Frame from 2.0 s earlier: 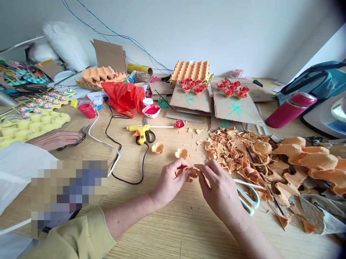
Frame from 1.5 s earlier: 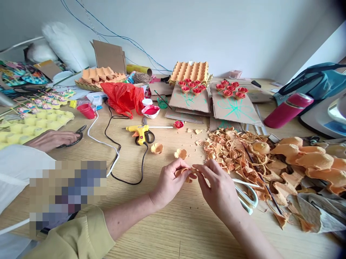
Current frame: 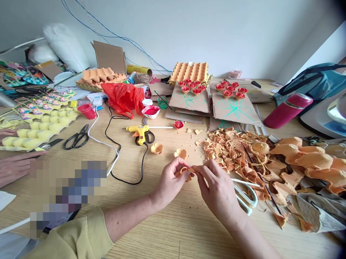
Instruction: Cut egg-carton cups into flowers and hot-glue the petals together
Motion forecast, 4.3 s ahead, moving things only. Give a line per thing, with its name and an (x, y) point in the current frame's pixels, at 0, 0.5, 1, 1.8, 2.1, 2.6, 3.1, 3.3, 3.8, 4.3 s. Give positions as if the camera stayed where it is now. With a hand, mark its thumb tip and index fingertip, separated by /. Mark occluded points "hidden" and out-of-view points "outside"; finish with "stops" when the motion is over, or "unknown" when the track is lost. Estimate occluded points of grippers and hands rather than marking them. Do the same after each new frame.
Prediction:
orange egg-carton flower with curled petals: (187, 173) (184, 165) (173, 153) (182, 152) (179, 152) stops
thin wooden stick: (226, 178) (227, 177) (234, 178) (234, 177) (234, 177) (234, 177) (232, 179) (232, 179) (226, 178) (211, 162)
left hand: (195, 169)/(190, 171) (188, 160)/(187, 159) (172, 149)/(177, 149) (178, 148)/(181, 150) (177, 147)/(180, 149) (173, 146)/(175, 146) (159, 153)/(161, 142) (161, 153)/(163, 142) (164, 160)/(165, 150) (159, 154)/(160, 148)
right hand: (197, 172)/(193, 173) (203, 169)/(199, 165) (206, 167)/(202, 168) (206, 167)/(203, 168) (206, 167)/(202, 169) (206, 167)/(202, 169) (205, 169)/(201, 170) (204, 169)/(201, 170) (200, 171)/(196, 172) (180, 163)/(180, 157)

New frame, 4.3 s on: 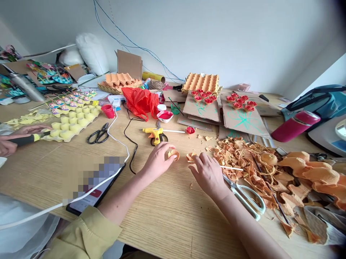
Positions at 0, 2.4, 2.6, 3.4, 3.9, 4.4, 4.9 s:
orange egg-carton petal cup: (174, 154) (181, 155) (179, 153) (176, 152) (174, 147) (204, 178) (198, 173)
thin wooden stick: (222, 167) hidden (321, 230) (228, 172) (234, 169) (235, 181) (233, 185)
left hand: (174, 155)/(176, 150) (176, 157)/(180, 154) (175, 158)/(180, 153) (176, 157)/(179, 146) (176, 151)/(173, 139) (208, 189)/(213, 175) (201, 182)/(205, 165)

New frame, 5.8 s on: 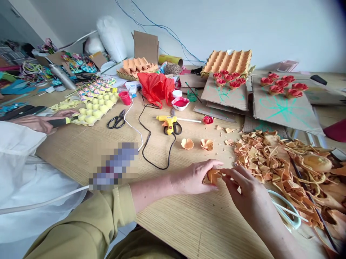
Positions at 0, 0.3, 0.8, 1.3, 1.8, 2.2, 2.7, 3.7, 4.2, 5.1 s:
orange egg-carton petal cup: (213, 176) (212, 175) (211, 174) (211, 174) (211, 172) (206, 163) (197, 151) (206, 167) (206, 170) (208, 171)
thin wooden stick: (259, 196) (255, 193) (252, 190) (253, 191) (252, 192) (253, 191) (252, 191) (248, 187) (247, 189) (250, 189)
left hand: (220, 193)/(224, 165) (217, 182)/(221, 171) (215, 173)/(220, 169) (210, 178)/(219, 170) (209, 174)/(219, 171) (208, 162)/(215, 161) (201, 149)/(205, 150) (206, 169)/(215, 165) (207, 173)/(216, 166) (212, 174)/(215, 169)
right hand: (225, 177)/(218, 173) (224, 177)/(218, 174) (223, 177)/(215, 173) (222, 177)/(213, 173) (221, 176)/(212, 170) (229, 172)/(220, 168) (227, 176)/(220, 174) (219, 174)/(214, 171) (218, 174)/(211, 168) (217, 175)/(212, 178)

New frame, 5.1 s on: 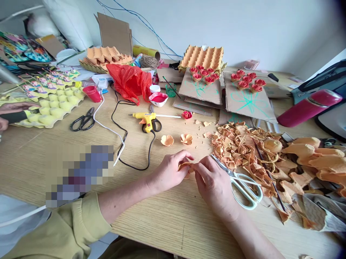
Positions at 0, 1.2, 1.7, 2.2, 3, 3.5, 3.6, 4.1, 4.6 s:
right hand: (196, 169)/(191, 172) (199, 166)/(192, 165) (199, 164)/(194, 163) (198, 165)/(194, 164) (197, 165)/(194, 164) (198, 164)/(194, 163) (199, 165)/(195, 164) (199, 165)/(195, 165) (199, 165)/(195, 167)

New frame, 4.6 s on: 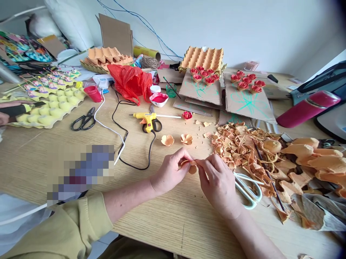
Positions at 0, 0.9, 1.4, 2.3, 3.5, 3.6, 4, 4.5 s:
left hand: (190, 164)/(192, 163) (195, 161)/(192, 159) (195, 161)/(191, 160) (190, 159)/(192, 155) (194, 165)/(195, 161) stops

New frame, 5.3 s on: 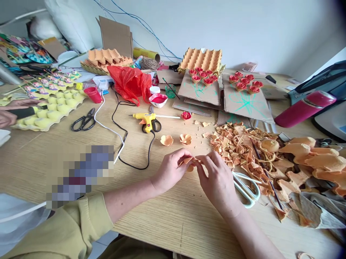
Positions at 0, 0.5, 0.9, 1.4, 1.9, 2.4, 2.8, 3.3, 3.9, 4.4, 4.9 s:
orange egg-carton petal cup: (189, 163) (189, 163) (189, 164) (190, 163) (191, 164) (191, 163) (191, 162) (187, 156) (191, 162) (190, 163) (191, 165)
left hand: (195, 160)/(193, 162) (194, 160)/(193, 162) (195, 161)/(193, 162) (193, 160)/(192, 161) (194, 160)/(193, 161) (193, 162)/(192, 161) (192, 161)/(192, 161) (190, 157)/(194, 151) (194, 164)/(196, 157) stops

